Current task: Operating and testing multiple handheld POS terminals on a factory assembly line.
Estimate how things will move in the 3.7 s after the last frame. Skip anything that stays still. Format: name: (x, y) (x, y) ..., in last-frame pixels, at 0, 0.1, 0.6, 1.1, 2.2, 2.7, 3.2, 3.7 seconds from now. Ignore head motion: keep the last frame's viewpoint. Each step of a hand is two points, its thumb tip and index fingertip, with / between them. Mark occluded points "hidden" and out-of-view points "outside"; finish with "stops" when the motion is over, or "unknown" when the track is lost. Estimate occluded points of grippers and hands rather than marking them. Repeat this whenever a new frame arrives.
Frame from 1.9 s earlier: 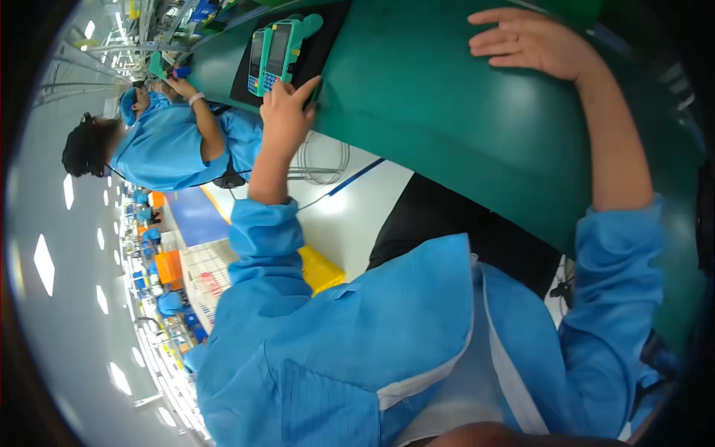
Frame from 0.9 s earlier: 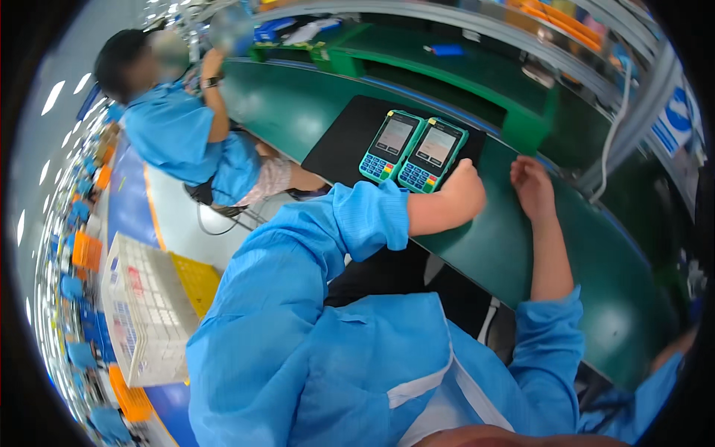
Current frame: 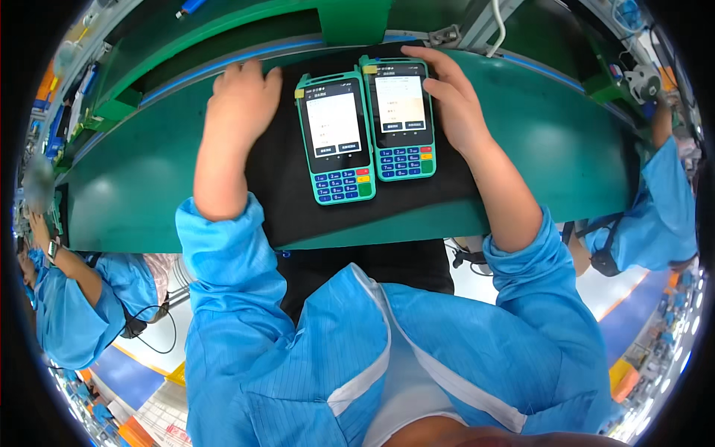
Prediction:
black mat: (357, 151) (351, 153) (340, 161) stops
left hand: (276, 71)/(256, 65) (255, 95)/(227, 89) (266, 77)/(240, 66) (391, 185)/(390, 67) (319, 122)/(335, 78) (328, 110)/(332, 74) (338, 116)/(332, 74) (329, 102)/(335, 73)
right hand: (426, 84)/(409, 51) (422, 83)/(410, 48) (415, 135)/(411, 30) (436, 166)/(468, 72) (413, 142)/(401, 103) (435, 100)/(445, 51) (421, 101)/(435, 48) (428, 97)/(439, 46)

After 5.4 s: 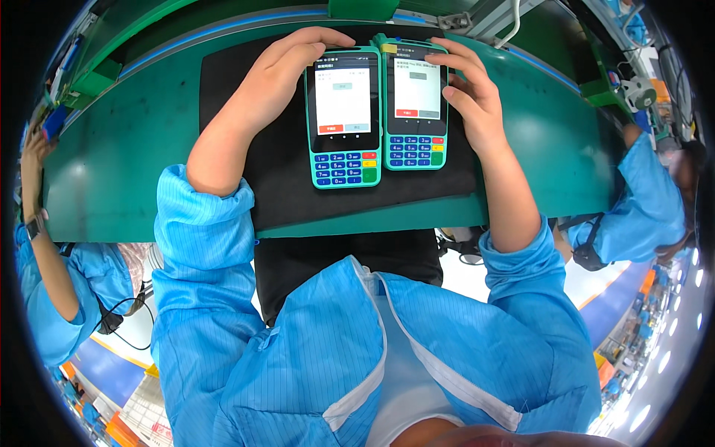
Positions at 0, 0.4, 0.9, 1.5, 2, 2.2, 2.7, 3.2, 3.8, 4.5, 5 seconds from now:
left hand: (317, 46)/(351, 46) (315, 47)/(347, 45) (316, 51)/(346, 45) (346, 123)/(369, 42) (341, 119)/(365, 45) (341, 122)/(364, 49) (338, 123)/(361, 50) unknown
right hand: (446, 91)/(431, 63) (441, 94)/(434, 48) (439, 95)/(433, 47) (434, 111)/(436, 44) (433, 110)/(434, 43) (432, 112)/(433, 45) (430, 113)/(431, 46) (428, 114)/(429, 48) (427, 113)/(427, 47) (431, 105)/(422, 82) (432, 104)/(422, 79)

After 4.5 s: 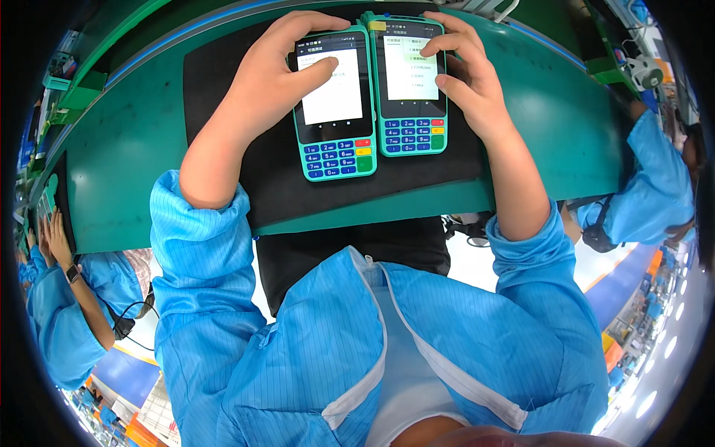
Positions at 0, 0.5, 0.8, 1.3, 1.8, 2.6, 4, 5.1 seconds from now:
right hand: (438, 81)/(427, 57) (439, 80)/(427, 54) (440, 76)/(431, 44) (436, 78)/(429, 39) (436, 75)/(431, 35) (432, 82)/(430, 25) (460, 63)/(449, 32) (449, 67)/(441, 28)

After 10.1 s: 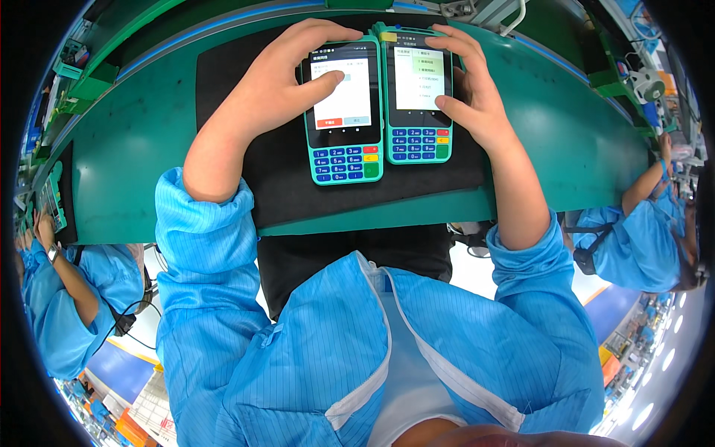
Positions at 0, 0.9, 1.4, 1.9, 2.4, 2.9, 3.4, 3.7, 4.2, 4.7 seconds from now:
black mat: (65, 196) (65, 196) (65, 196) (65, 196) (65, 196) (65, 196) (65, 196) (104, 184) (114, 179) (133, 180)
green POS terminal: hidden hidden hidden (104, 150) (104, 150) (104, 150) (104, 150) (104, 148) (109, 150) (136, 151)
green POS terminal: hidden hidden hidden (85, 165) (85, 165) (85, 165) (85, 165) (85, 165) (90, 169) (109, 174)
green POS terminal: hidden hidden hidden (72, 175) (72, 175) (72, 175) (72, 175) (72, 178) (76, 183) (90, 185)

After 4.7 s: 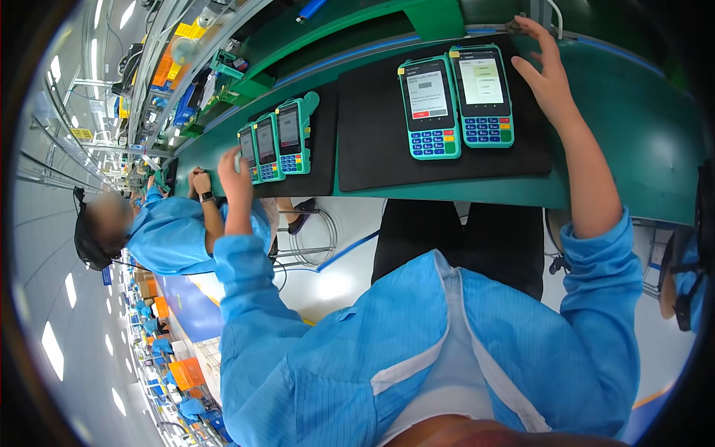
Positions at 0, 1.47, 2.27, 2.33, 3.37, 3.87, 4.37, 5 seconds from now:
black mat: (441, 121) (485, 123) (574, 123) (572, 122) (546, 124) stops
green POS terminal: (429, 107) (507, 110) (623, 122) (623, 121) (617, 120) stops
green POS terminal: (483, 96) (557, 107) (652, 126) stops
black mat: (288, 151) (334, 137) (398, 138) stops
green POS terminal: (293, 137) (350, 122) (438, 110) stops
green POS terminal: (267, 149) (313, 133) (380, 119) stops
green POS terminal: (248, 153) (284, 140) (341, 124) stops
left hand: (244, 163)/(241, 154) (267, 138)/(263, 142) (337, 144)/(341, 134) (384, 153)/(387, 139) (359, 148)/(361, 134) (389, 121)/(383, 105) (350, 120)/(344, 107) (449, 112)/(441, 90)
right hand: (517, 59)/(518, 19) (582, 81)/(590, 94) (656, 115)/(662, 101) (656, 115)/(662, 103) (654, 112)/(661, 103) stops

